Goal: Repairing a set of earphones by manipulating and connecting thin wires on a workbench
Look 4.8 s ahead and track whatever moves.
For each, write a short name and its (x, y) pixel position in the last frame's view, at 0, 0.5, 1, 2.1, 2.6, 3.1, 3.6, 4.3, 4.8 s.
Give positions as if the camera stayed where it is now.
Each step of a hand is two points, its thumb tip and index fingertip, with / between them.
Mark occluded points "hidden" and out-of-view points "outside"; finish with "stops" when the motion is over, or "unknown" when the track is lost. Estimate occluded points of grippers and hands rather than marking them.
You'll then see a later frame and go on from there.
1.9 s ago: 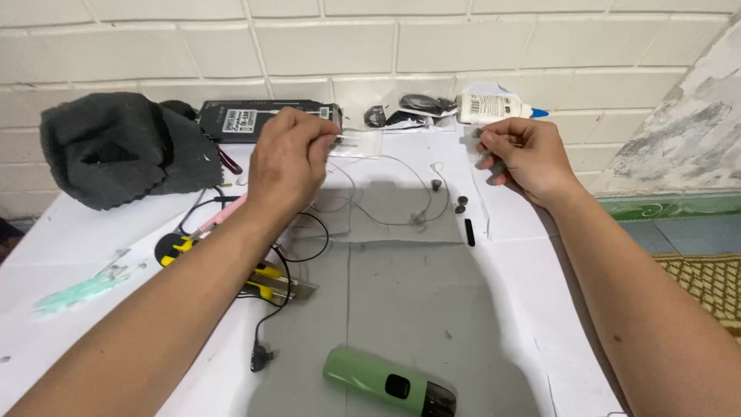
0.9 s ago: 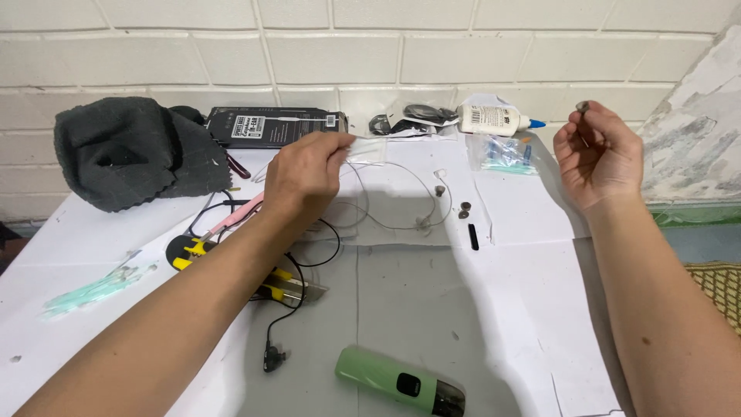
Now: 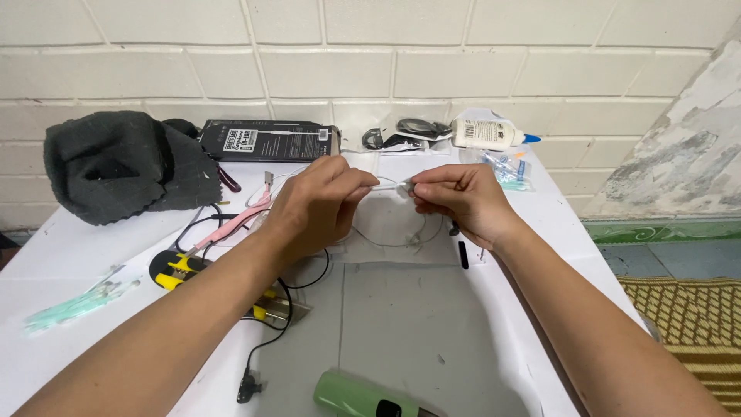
left hand: (364, 185)/(372, 186) (363, 186)/(370, 189) (365, 187)/(368, 193) (380, 188)/(371, 194) (373, 192)/(371, 191) stops
right hand: (417, 189)/(415, 180) (416, 191)/(413, 182) (415, 193)/(413, 182) (419, 185)/(417, 178) (423, 177)/(421, 189) (421, 175)/(421, 188) (422, 173)/(421, 185) (421, 174)/(421, 185) (416, 188)/(417, 187)

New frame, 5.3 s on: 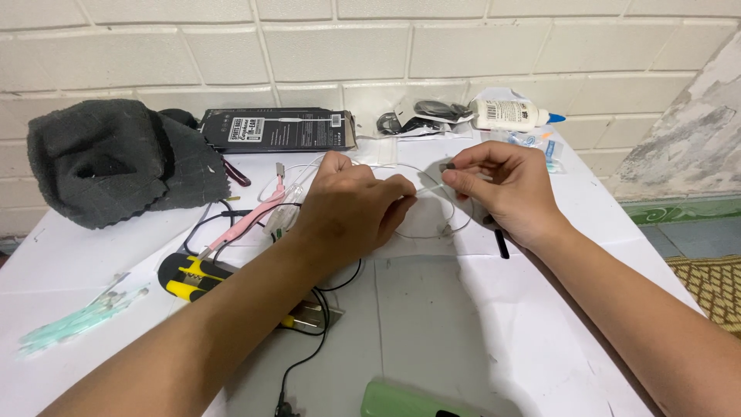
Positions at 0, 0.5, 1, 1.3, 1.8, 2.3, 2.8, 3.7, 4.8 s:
small grey earbud piece: (446, 169) (449, 171) (444, 170) (444, 170) (442, 169) (440, 173) (438, 184) (434, 173) (432, 176)
thin mint-green swab: (430, 189) (432, 185) (425, 181) (426, 182) (423, 183) (424, 184) (421, 185) (418, 179) (413, 183)
left hand: (404, 194)/(402, 193) (409, 194)/(404, 194) (401, 190)/(395, 191) (402, 192)/(395, 190) (403, 192)/(397, 191) (401, 192)/(396, 189) (402, 187)/(399, 185) (383, 180)/(403, 177) (384, 179)/(397, 183)
right hand: (445, 177)/(454, 164) (449, 184)/(456, 169) (444, 185)/(450, 171) (441, 184)/(451, 166) (442, 184)/(456, 154) (440, 185)/(453, 148) (447, 195)/(443, 164) (441, 174)/(443, 160) (437, 177)/(439, 163)

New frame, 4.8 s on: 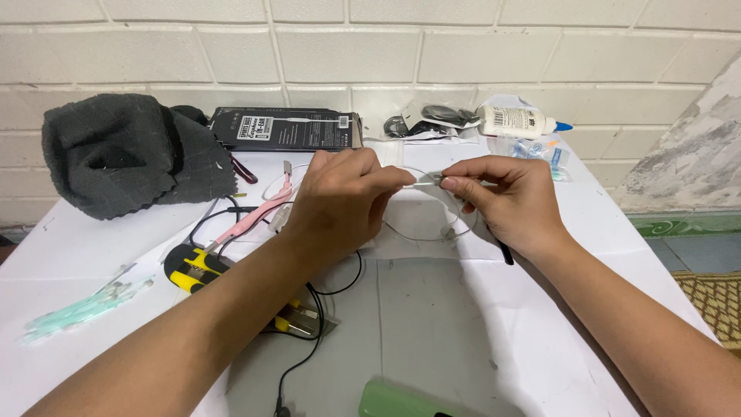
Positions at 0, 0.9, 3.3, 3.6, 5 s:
small grey earbud piece: (439, 178) (440, 180) (455, 159) stops
thin mint-green swab: (420, 184) (416, 179) (446, 157) stops
left hand: (391, 180)/(404, 184) (393, 172)/(407, 175) (534, 363)/(574, 303) (427, 175)/(435, 146) (442, 402)/(438, 388)
right hand: (443, 179)/(446, 166) (447, 177)/(448, 169) (462, 156)/(456, 171) (462, 153)/(455, 164) (461, 166)/(458, 163)

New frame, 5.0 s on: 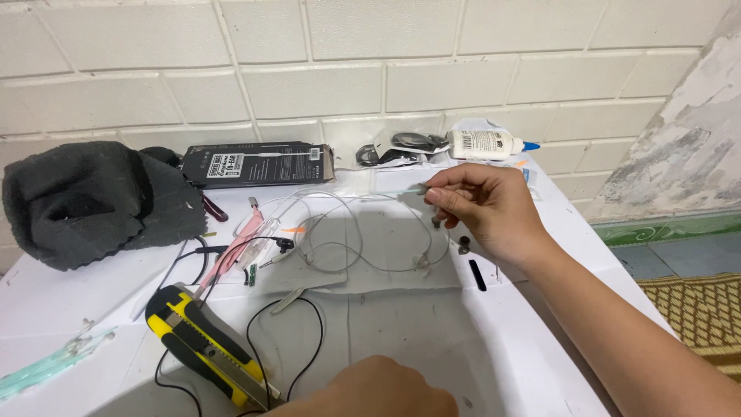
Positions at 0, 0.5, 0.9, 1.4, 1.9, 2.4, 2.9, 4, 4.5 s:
small grey earbud piece: (425, 189) (421, 197) (417, 204) (415, 211) (421, 206) (422, 197) (424, 194) (419, 200) (418, 206)
thin mint-green swab: (415, 188) (408, 198) (403, 208) (402, 214) (406, 212) (403, 208) stops
left hand: outside (433, 256)/(442, 230) (389, 217)/(396, 203) (387, 223)/(386, 218) (387, 225)/(388, 220) (380, 222)/(390, 212) (378, 218)/(392, 204) (377, 221)/(391, 207) (377, 221)/(388, 210)
right hand: (431, 195)/(429, 192) (436, 191)/(429, 188) (424, 206)/(421, 199) (420, 221)/(407, 195) (423, 209)/(413, 202) (425, 211)/(425, 192) (429, 193)/(424, 181) (428, 202)/(423, 190) (425, 204)/(420, 196)

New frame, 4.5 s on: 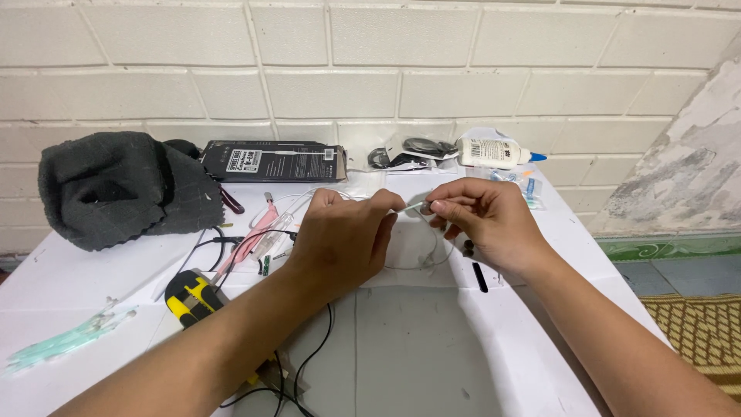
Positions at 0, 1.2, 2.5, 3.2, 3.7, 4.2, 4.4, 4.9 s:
small grey earbud piece: (426, 207) (424, 207) (428, 186) (432, 190) (435, 192) (438, 190) (438, 189) (438, 197)
left hand: (387, 219)/(398, 209) (391, 220)/(397, 210) (424, 258)/(418, 175) (424, 278)/(424, 176) (424, 286)/(427, 182) (423, 287)/(430, 184) (424, 285)/(429, 183) (421, 272)/(431, 182)
right hand: (433, 206)/(429, 198) (430, 216)/(429, 200) (438, 184)/(433, 187) (436, 188)/(432, 188) (438, 191)/(429, 184) (442, 193)/(438, 184) (441, 192)/(438, 186) (439, 200)/(434, 189)

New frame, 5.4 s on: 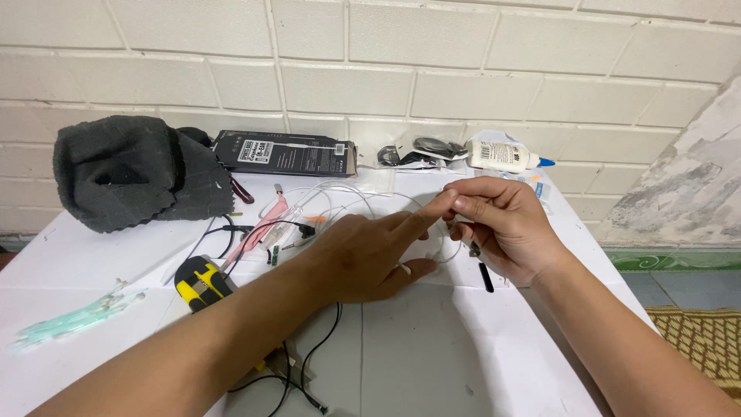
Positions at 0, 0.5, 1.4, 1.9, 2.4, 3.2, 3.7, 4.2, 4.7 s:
small grey earbud piece: (453, 200) (447, 203) (433, 209) (427, 216) (433, 209) (422, 218) (444, 201) (444, 202) hidden
thin mint-green swab: (405, 269) (408, 250) (414, 216) (411, 218) (417, 219) (413, 222) (419, 212) hidden hidden
left hand: (429, 262)/(450, 195) (409, 226)/(424, 187) (407, 216)/(403, 207) (407, 218)/(407, 213) (405, 217)/(409, 217) (404, 221)/(402, 220) (408, 215)/(405, 218) (400, 220)/(396, 215) (379, 221)/(385, 217)
right hand: (453, 201)/(446, 190) (458, 205)/(449, 188) (439, 210)/(445, 189) (426, 231)/(424, 208) (437, 204)/(430, 224) (429, 228)/(418, 211) (442, 211)/(439, 195) (449, 207)/(440, 192) (482, 213)/(491, 209)

